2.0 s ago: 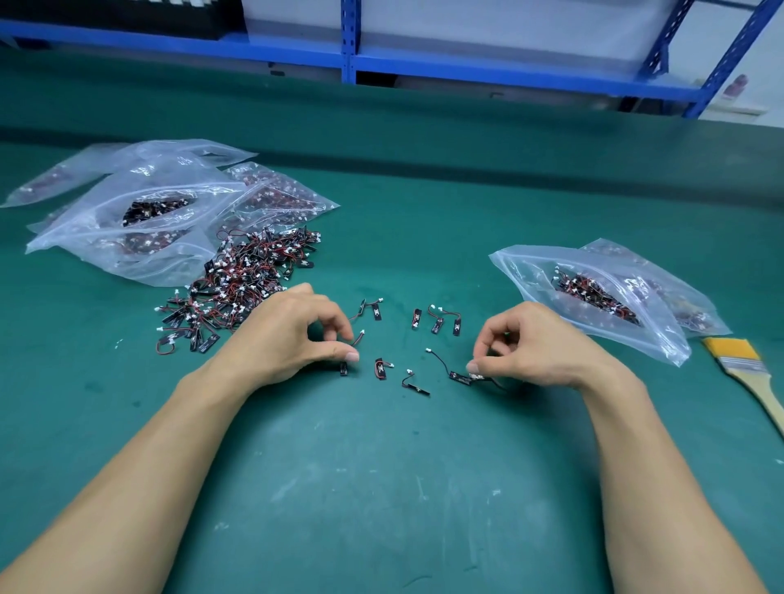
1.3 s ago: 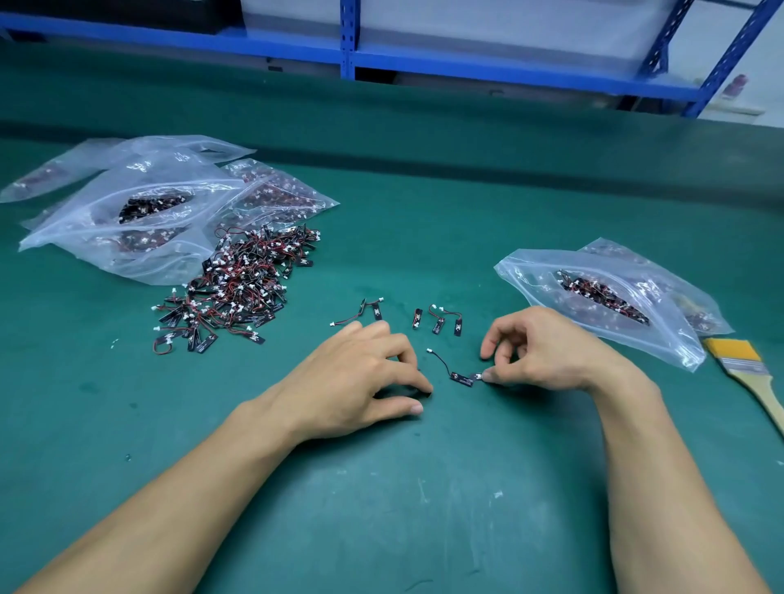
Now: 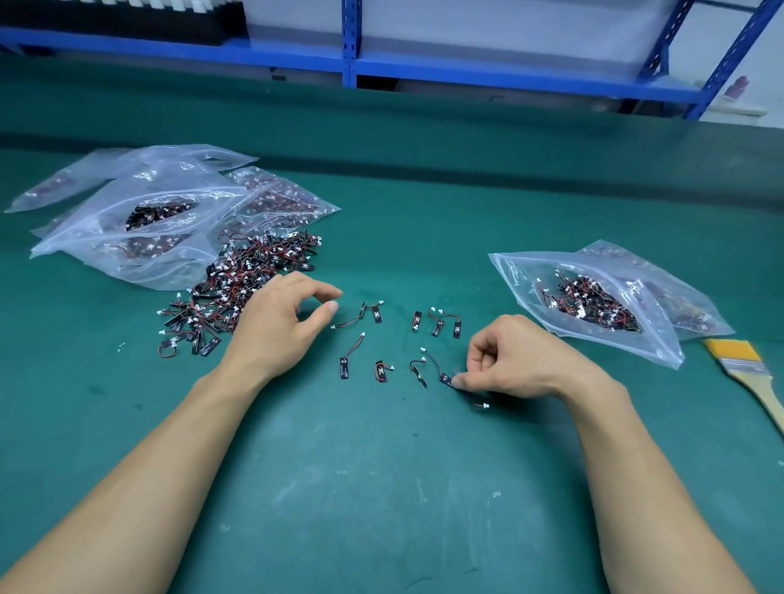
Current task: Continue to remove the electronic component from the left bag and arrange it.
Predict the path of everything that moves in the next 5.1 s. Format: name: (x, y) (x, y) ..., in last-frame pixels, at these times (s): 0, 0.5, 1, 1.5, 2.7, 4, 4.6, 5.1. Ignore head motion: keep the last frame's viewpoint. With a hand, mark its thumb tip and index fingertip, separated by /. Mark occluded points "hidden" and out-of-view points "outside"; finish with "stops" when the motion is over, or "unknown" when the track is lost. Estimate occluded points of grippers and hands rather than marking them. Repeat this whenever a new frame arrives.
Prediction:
small wired circuit board: (473, 399) (466, 383) stops
left hand: (331, 302)/(337, 294) (332, 318)/(361, 285) (342, 328)/(369, 282) (333, 322)/(352, 277) (311, 317)/(344, 280) (315, 316)/(348, 283) stops
right hand: (450, 383)/(475, 380) (459, 351)/(480, 363) (460, 346)/(480, 359) (466, 340)/(483, 353) (471, 334)/(482, 349) stops

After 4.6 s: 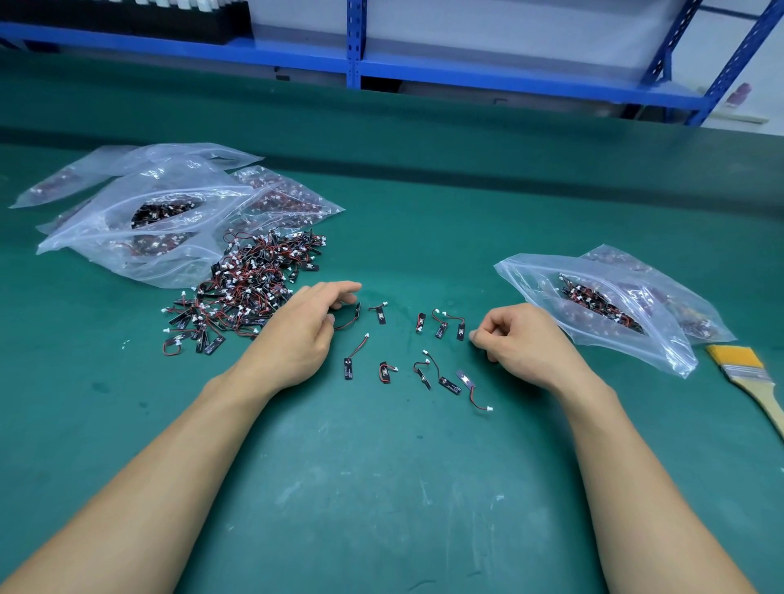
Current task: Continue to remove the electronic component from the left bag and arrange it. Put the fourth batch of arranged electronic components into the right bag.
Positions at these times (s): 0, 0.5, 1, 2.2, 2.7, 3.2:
bunch of wired components: hidden hidden hidden (410, 346) (420, 353) (427, 349)
left hand: (322, 318)/(355, 286) (324, 317)/(355, 286) (372, 329)/(371, 289) (429, 374)/(416, 304) (448, 377)/(441, 335) (442, 354)/(430, 342)
right hand: (475, 336)/(486, 350) (475, 336)/(486, 351) (475, 335)/(486, 349) (483, 338)/(484, 353) (458, 347)/(438, 354) (470, 332)/(450, 340)

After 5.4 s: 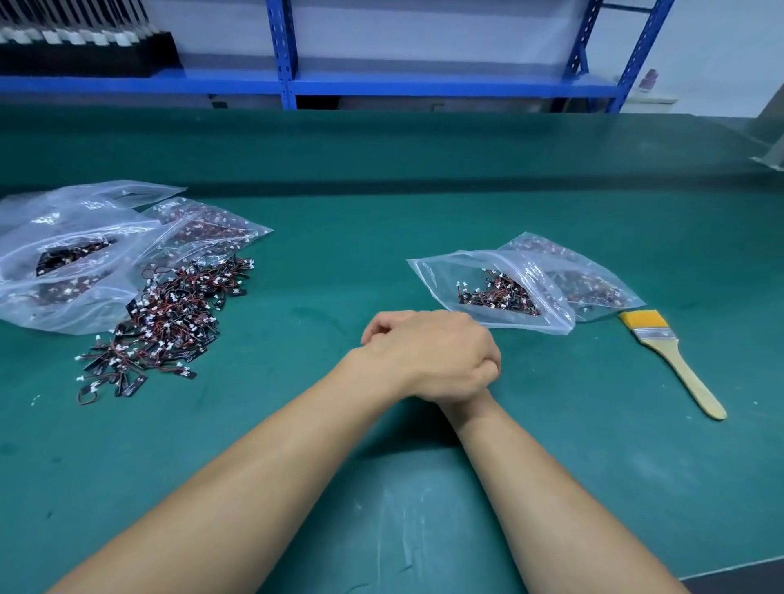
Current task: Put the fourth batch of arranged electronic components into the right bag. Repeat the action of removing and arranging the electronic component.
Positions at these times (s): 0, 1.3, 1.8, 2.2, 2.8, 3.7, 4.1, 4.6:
cluster of wired components: hidden hidden hidden hidden (254, 294) (303, 345) (338, 354) (338, 354)
left hand: (480, 364)/(481, 379) (372, 310)/(374, 297) (316, 324)/(295, 293) (297, 312)/(272, 282) (240, 298)/(273, 283) (309, 316)/(308, 286) (276, 329)/(280, 315) (278, 339)/(285, 321)

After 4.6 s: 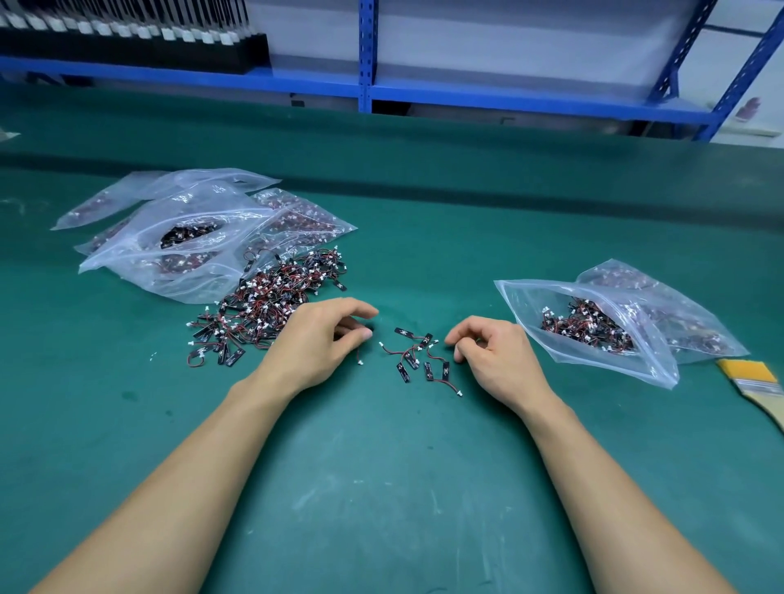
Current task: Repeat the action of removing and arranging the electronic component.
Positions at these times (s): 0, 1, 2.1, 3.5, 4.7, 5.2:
cluster of wired components: (419, 358) (419, 358) (390, 352) (447, 351) (451, 357) (458, 356)
small wired circuit board: (352, 349) (362, 333) hidden hidden hidden (358, 336)
left hand: (365, 334)/(374, 317) (366, 338)/(369, 331) (394, 330)/(391, 335) (386, 329)/(387, 319) (415, 363)/(420, 344) (451, 397)/(460, 370)
right hand: (466, 348)/(447, 348) (451, 345)/(447, 340) (427, 357)/(421, 331) (429, 338)/(430, 328) (462, 353)/(447, 340) (486, 332)/(464, 325)

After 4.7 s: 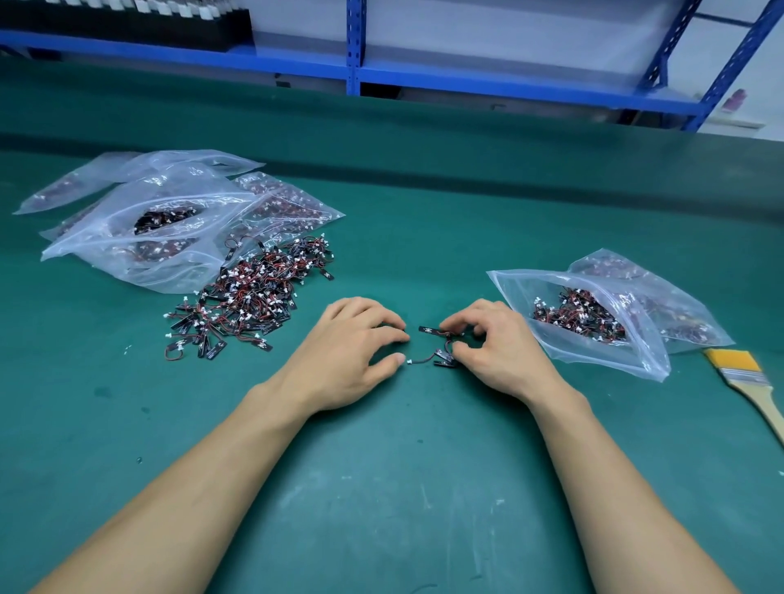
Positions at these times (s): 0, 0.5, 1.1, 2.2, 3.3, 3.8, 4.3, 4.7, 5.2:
small wired circuit board: hidden hidden (385, 391) (344, 386) stops
small wired circuit board: hidden hidden (410, 391) (382, 399) stops
tangle of wired components: hidden hidden hidden hidden (312, 223) (355, 271) (392, 330) (402, 337) (434, 349)
left hand: (404, 354)/(410, 335) (441, 389)/(450, 362) (379, 386)/(393, 384) (319, 307)/(334, 288) (305, 206)/(316, 205) (344, 243)/(355, 231) (389, 315)/(401, 307) (390, 322)/(402, 314) (399, 332)/(407, 327)
right hand: (452, 343)/(437, 331) (476, 322)/(454, 316) (454, 334)/(447, 323) (384, 377)/(385, 382) (413, 326)/(415, 341) (420, 319)/(419, 332) (403, 339)/(402, 332) (414, 344)/(421, 345) (445, 351)/(452, 351)

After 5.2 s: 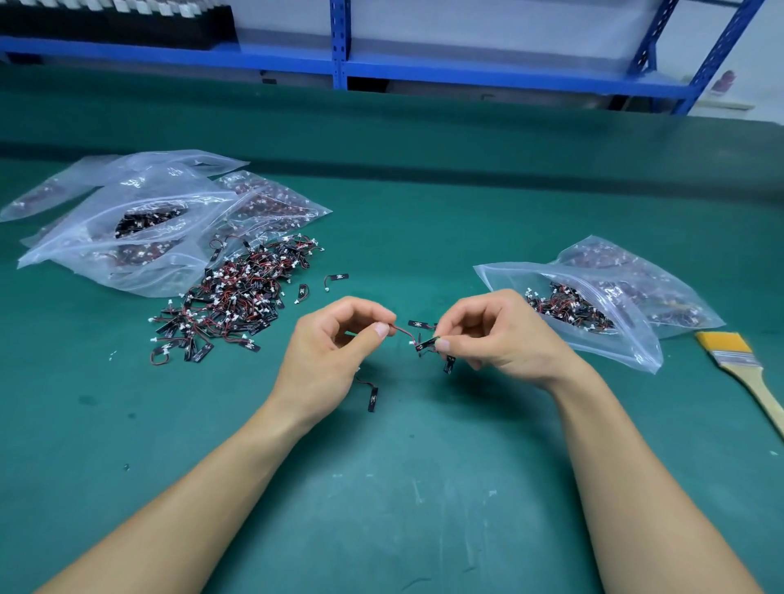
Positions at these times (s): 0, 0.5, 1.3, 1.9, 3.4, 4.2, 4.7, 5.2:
tangle of wired components: (423, 343) (441, 366) (454, 377) (492, 370) (442, 394) stops
small wired circuit board: (399, 329) (386, 367) (424, 370) (399, 391) stops
left hand: (385, 327)/(393, 321) (387, 335)/(396, 333) (420, 367)/(428, 360) (396, 333)/(394, 329) (325, 298)/(343, 280) (324, 317)/(344, 313) (310, 328)/(326, 329) (348, 344)/(372, 339)
right hand: (434, 344)/(440, 344) (442, 366)/(439, 355) (444, 365)/(437, 349) (486, 360)/(478, 339) (414, 325)/(423, 334) (431, 327)/(433, 323) (420, 316)/(411, 311) (393, 340)/(380, 314)

